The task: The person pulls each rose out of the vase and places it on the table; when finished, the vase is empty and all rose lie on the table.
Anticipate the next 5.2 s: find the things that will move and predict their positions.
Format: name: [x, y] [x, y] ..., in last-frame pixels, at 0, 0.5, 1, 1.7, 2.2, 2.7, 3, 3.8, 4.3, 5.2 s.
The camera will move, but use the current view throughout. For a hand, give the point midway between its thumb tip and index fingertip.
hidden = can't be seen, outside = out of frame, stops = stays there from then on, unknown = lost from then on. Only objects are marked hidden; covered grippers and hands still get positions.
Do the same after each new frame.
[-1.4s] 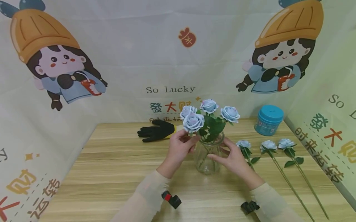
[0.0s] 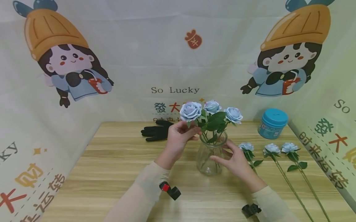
light blue rose: [190, 112] [189, 108] [177, 99] [176, 102] [162, 87] [149, 74] [152, 78] [160, 91] [169, 119] [181, 146]
left hand: [192, 127] [190, 123] [184, 117] [184, 119] [173, 107] [160, 101] [159, 103] [160, 112] [166, 133] [175, 155]

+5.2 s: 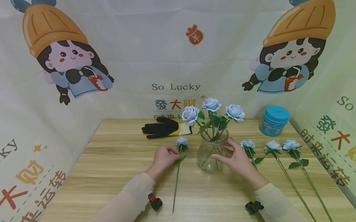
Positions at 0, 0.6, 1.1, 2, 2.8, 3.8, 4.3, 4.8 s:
light blue rose: [190, 115] [190, 115] [190, 115] [190, 115] [190, 117] [191, 111] [187, 95] [174, 73]
left hand: [176, 152] [177, 152] [178, 145] [190, 126] [193, 126] [192, 123] [188, 111] [180, 95]

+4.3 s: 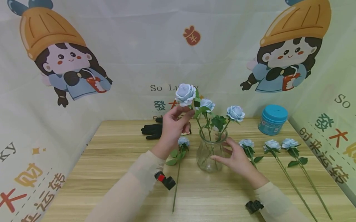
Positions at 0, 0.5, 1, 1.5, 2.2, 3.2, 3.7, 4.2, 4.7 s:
light blue rose: [185, 95] [172, 74] [169, 60] [172, 73] [165, 108] [157, 142] stops
left hand: [187, 111] [178, 96] [172, 88] [172, 97] [161, 123] [152, 151] [151, 151] [164, 135] [188, 125]

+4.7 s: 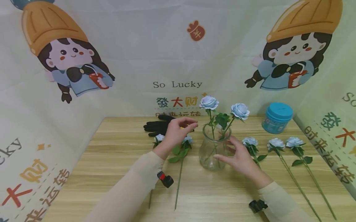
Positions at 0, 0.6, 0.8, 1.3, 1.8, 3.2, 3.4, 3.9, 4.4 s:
light blue rose: [209, 103] [209, 103] [208, 104] [208, 106] [209, 109] [176, 62] [166, 60] [152, 71] [136, 98]
left hand: [191, 122] [203, 118] [202, 118] [202, 120] [203, 123] [178, 90] [172, 88] [157, 98] [142, 116]

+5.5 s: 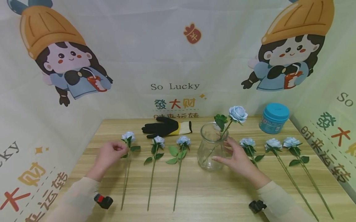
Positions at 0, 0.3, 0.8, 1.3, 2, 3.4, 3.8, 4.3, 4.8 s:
light blue rose: [128, 138] [132, 142] [132, 143] [132, 143] hidden [129, 146] stops
light blue rose: [238, 114] [238, 114] [238, 114] [238, 114] [238, 114] [232, 109] [231, 108] stops
left hand: [126, 148] [130, 152] [130, 152] [130, 150] [157, 134] [217, 126] [217, 124] stops

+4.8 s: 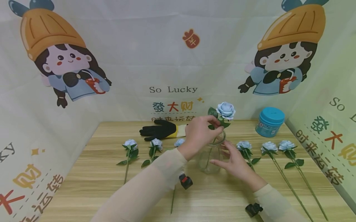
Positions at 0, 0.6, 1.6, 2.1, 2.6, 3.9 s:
light blue rose: [226, 112] [215, 105] [193, 70] [168, 57] [149, 88] [105, 142]
left hand: [214, 125] [209, 119] [194, 95] [175, 86] [153, 109] [104, 154]

